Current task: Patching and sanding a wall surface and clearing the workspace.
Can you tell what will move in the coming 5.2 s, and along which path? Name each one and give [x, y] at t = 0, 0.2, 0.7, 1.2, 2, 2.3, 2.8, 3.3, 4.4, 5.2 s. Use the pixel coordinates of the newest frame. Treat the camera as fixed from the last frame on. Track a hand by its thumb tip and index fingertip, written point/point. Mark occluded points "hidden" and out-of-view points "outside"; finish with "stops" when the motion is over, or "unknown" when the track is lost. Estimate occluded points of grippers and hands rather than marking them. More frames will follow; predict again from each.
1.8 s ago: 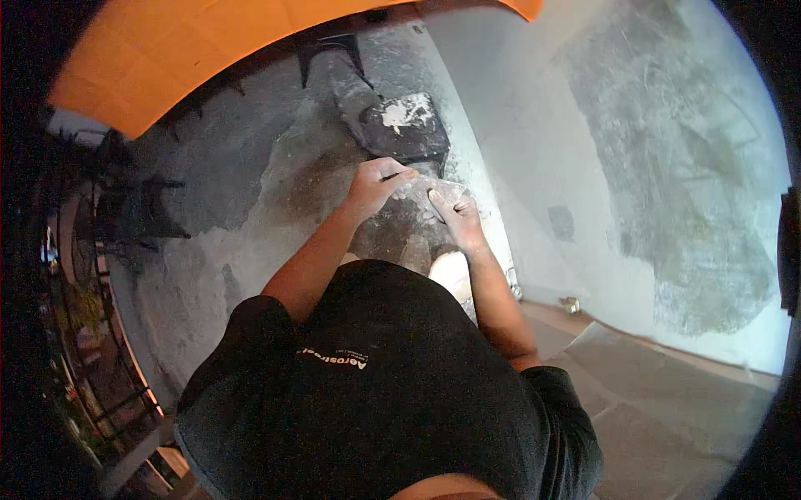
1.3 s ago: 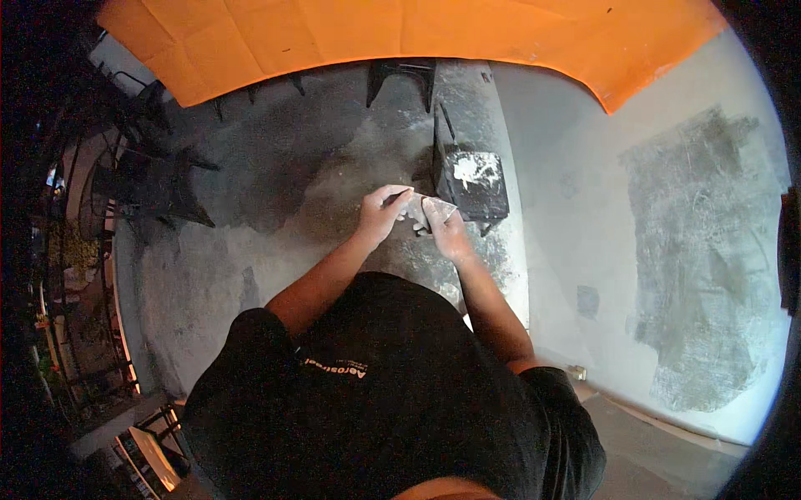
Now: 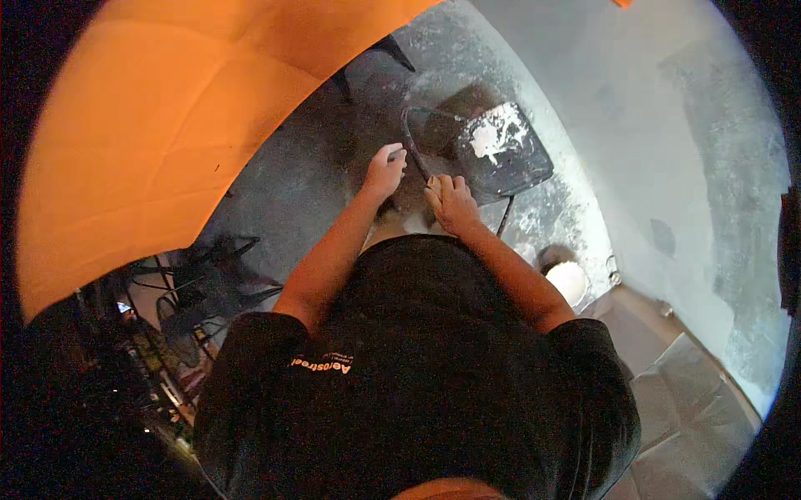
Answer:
folded piece of sandpaper: [434, 191] [424, 193] hidden hidden [485, 247] [497, 302] [537, 339] [623, 323] [739, 273] hidden
paint-splattered black chair: [503, 150] [503, 150] [503, 153] [502, 155] [497, 155] [502, 155] [492, 129] [492, 129] [492, 129] hidden
left hand: [404, 153]/[400, 146] [396, 129]/[396, 129] [410, 119]/[407, 133] [415, 121]/[407, 136] [452, 218]/[468, 187] [514, 260]/[512, 253] [542, 340]/[547, 337] [625, 319]/[630, 314] [737, 257]/[735, 258] unknown
right hand: [429, 194]/[437, 179] [422, 194]/[435, 174] [401, 141]/[416, 125] [403, 154]/[423, 136] [513, 265]/[505, 243] [521, 312]/[515, 300] [545, 348]/[539, 330] [613, 331]/[609, 327] [742, 282]/[745, 275] unknown

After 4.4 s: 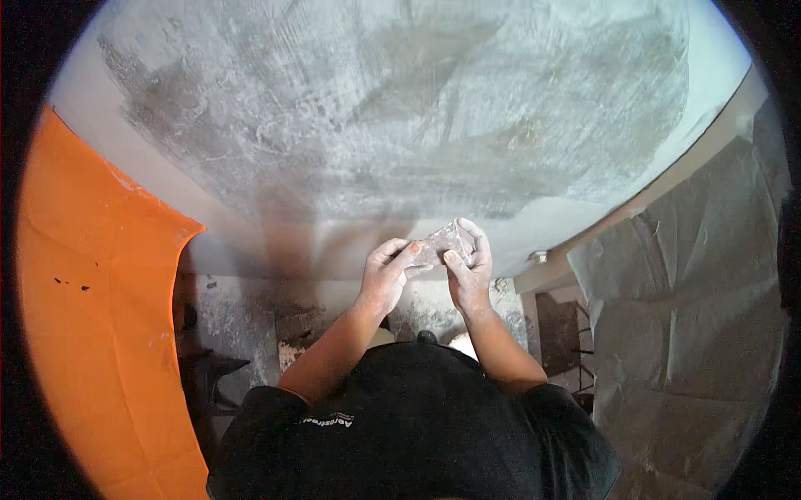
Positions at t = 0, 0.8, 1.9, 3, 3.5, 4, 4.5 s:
folded piece of sandpaper: [439, 245] [534, 32] [585, 32] [490, 416] outside outside outside
left hand: [414, 247]/[419, 246] [381, 102]/[378, 105] [376, 107]/[373, 120] [510, 409]/[510, 407] outside outside outside
right hand: [447, 248]/[446, 230] [525, 37]/[546, 16] [567, 20]/[582, 15] [494, 426]/[495, 423] outside outside outside

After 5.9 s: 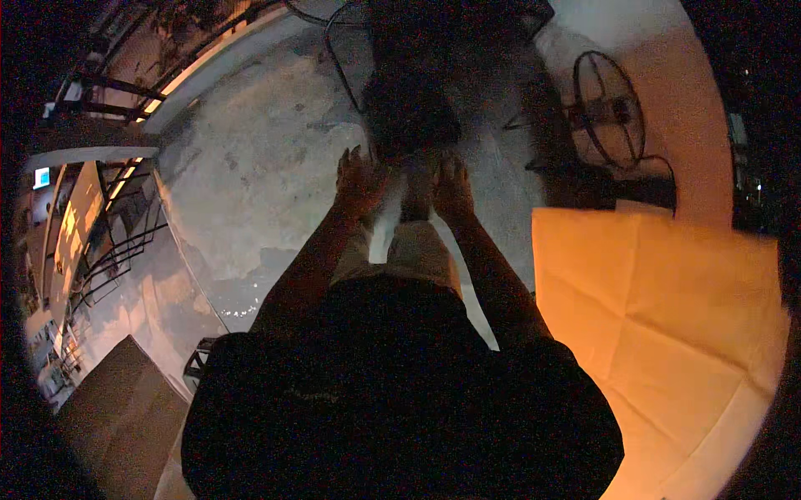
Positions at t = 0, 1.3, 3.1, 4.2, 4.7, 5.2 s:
folded piece of sandpaper: hidden hidden hidden hidden [351, 448] [404, 454]
clean black metal chair: [411, 110] [398, 146] [324, 408] stops
left hand: [391, 171]/[357, 145] [353, 149]/[353, 167] [337, 439]/[343, 433] [333, 423]/[340, 429] [358, 451]/[357, 446] [402, 456]/[404, 452]
right hand: [431, 180]/[443, 154] [441, 113]/[451, 117] [291, 383]/[284, 372] [302, 375]/[297, 369] [354, 450]/[357, 448] [383, 447]/[382, 440]

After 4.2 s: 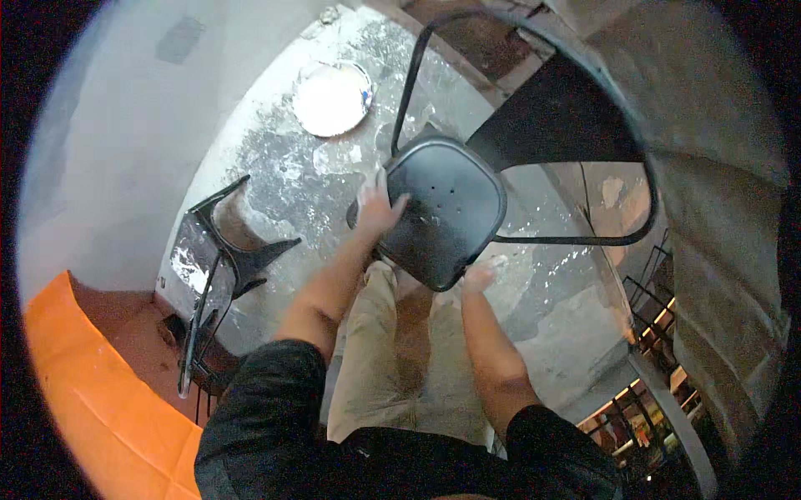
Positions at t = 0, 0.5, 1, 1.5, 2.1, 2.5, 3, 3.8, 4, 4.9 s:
folded piece of sandpaper: hidden [366, 268] [229, 234] [225, 193] [319, 78] [306, 81] [286, 101] [123, 201] [110, 237] [147, 299]
bucket of white putty: [332, 99] [332, 99] [332, 99] [332, 99] [332, 99] [324, 98] [319, 103] [152, 196] [144, 249] [173, 292]
metal putty knife: hidden hidden hidden hidden [385, 81] [380, 105] [389, 90] [148, 155] [116, 213] [200, 225]
left hand: [408, 197]/[384, 169] [346, 272]/[354, 272] [230, 232]/[233, 235] [229, 193]/[240, 195] [317, 78]/[324, 78] [308, 81]/[315, 81] [291, 101]/[302, 98] [121, 199]/[126, 190] [108, 237]/[111, 230] [145, 300]/[151, 295]
right hand: [483, 255]/[490, 256] [355, 270]/[349, 258] [280, 224]/[293, 235] [315, 126]/[322, 135] [386, 90]/[390, 94] [371, 106]/[380, 110] [389, 94]/[394, 100] [155, 172]/[160, 190] [121, 225]/[131, 233] [207, 230]/[216, 226]

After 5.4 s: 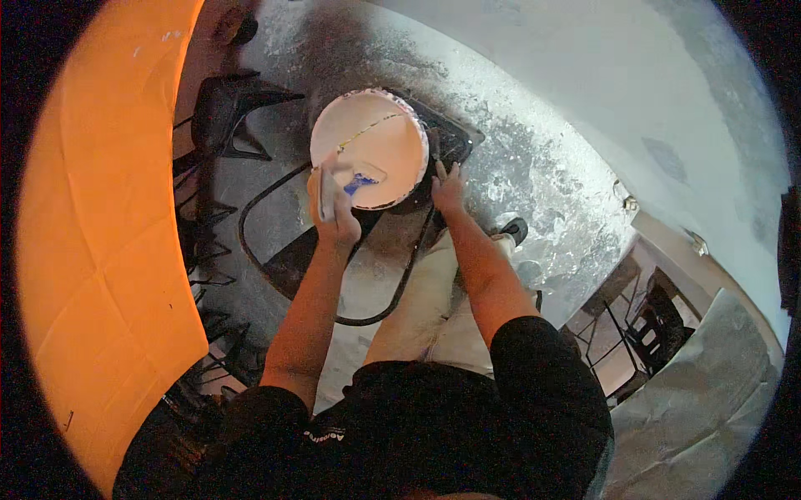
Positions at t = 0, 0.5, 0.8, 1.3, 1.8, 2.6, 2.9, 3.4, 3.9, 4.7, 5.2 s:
folded piece of sandpaper: [328, 187] [475, 244] [503, 284] [454, 344] [436, 333] [431, 337] [430, 343] [430, 320] [444, 325] [449, 340] [446, 305]
metal putty knife: [436, 147] [444, 175] stops
left hand: [341, 181]/[332, 153] [483, 254]/[498, 242] [498, 297]/[506, 273] [456, 351]/[453, 347] [440, 339]/[440, 334] [436, 342]/[435, 337] [436, 348]/[438, 338] [431, 324]/[428, 318] [445, 328]/[441, 327] [452, 332]/[454, 336] [456, 293]/[456, 296]
right hand: [434, 177]/[446, 161] [512, 247]/[522, 247] [537, 298]/[537, 301] [439, 367]/[437, 350] [455, 376]/[465, 374] [481, 352]/[497, 353] [453, 347]/[468, 338] [483, 324]/[491, 316] [485, 331]/[503, 326] [440, 370]/[446, 366] [491, 410]/[499, 410]

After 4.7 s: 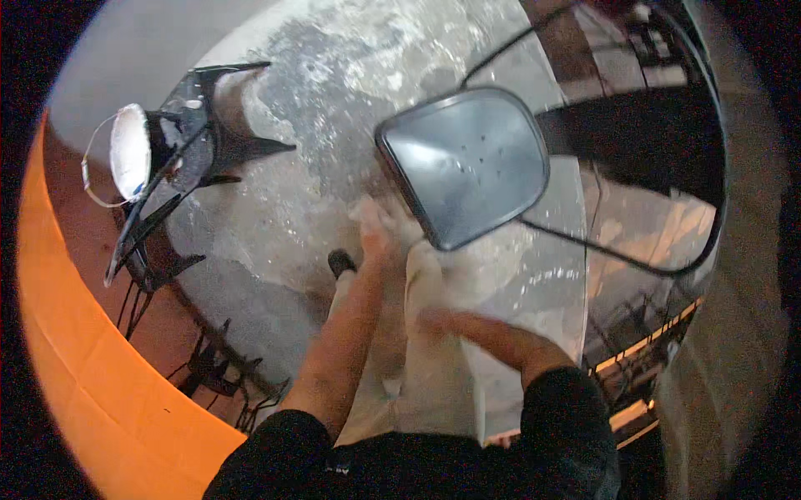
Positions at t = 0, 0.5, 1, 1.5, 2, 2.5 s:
folded piece of sandpaper: [376, 215] [389, 200] [357, 116] [369, 6] outside outside
clean black metal chair: [463, 166] [462, 164] [464, 111] [400, 9] outside outside
left hand: [360, 200]/[378, 206] [379, 176]/[388, 182] [350, 107]/[364, 111] outside/[350, 2] outside outside
right hand: [434, 271]/[441, 260] [566, 254]/[584, 245] [714, 183]/[713, 192] [674, 221]/[658, 261] [607, 134]/[599, 172] [604, 111]/[675, 135]

